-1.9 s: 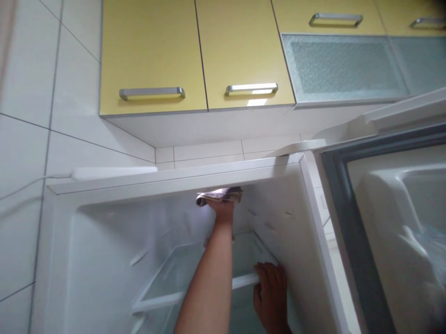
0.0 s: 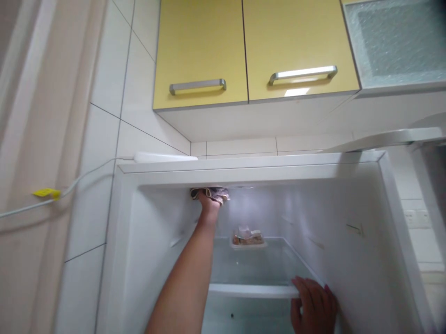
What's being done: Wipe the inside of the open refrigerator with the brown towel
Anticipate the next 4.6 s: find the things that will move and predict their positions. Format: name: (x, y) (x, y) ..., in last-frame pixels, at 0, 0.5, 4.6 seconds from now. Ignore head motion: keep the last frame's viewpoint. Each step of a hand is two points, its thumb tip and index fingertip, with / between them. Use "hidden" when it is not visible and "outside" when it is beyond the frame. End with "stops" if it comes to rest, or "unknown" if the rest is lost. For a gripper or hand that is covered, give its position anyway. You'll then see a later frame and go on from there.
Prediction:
brown patterned towel: (210, 194) hidden outside
right hand: (298, 297)/(293, 282) (304, 305)/(293, 283) outside

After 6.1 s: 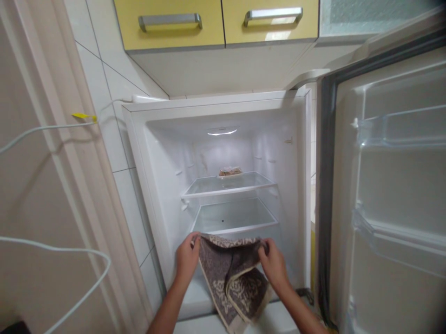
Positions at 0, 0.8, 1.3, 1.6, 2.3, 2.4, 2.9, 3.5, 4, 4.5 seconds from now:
brown patterned towel: (232, 276) (247, 267) (246, 267) (246, 266) (235, 256) (234, 258) (233, 250) (237, 269) (247, 278) (230, 274)
left hand: (199, 238)/(201, 236) (199, 231)/(198, 238) (199, 232)/(198, 235) (198, 231)/(198, 231) (184, 218)/(180, 211) (184, 218)/(179, 213) (177, 221)/(176, 220) (198, 212)/(193, 219) (242, 221)/(239, 216) (226, 217)/(225, 212)
right hand: (262, 247)/(259, 246) (276, 206)/(272, 206) (275, 209)/(272, 208) (277, 209)/(272, 210) (278, 197)/(275, 193) (276, 196)/(274, 192) (277, 193)/(275, 194) (269, 199)/(269, 202) (240, 215)/(235, 217) (256, 231)/(254, 229)

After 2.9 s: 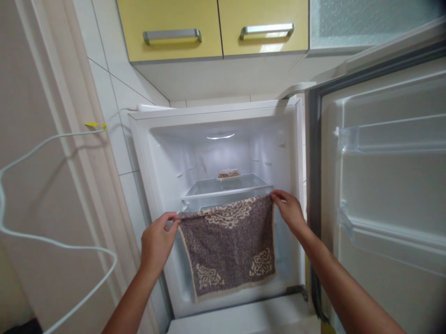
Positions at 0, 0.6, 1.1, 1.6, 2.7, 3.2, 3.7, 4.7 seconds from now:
brown patterned towel: (230, 247) (234, 263) (242, 271) (228, 267) (237, 269) (234, 266) (239, 288) (235, 283)
left hand: (178, 220)/(177, 219) (197, 212)/(193, 218) (239, 219)/(236, 215) (224, 216)/(223, 212) (210, 215)/(208, 210) (211, 240)/(215, 235) (219, 310)/(229, 297) (209, 319)/(218, 307)
right hand: (271, 194)/(270, 195) (264, 199)/(264, 202) (237, 214)/(232, 215) (251, 228)/(250, 227) (250, 210)/(248, 204) (249, 234)/(248, 234) (267, 302)/(257, 294) (232, 308)/(227, 273)

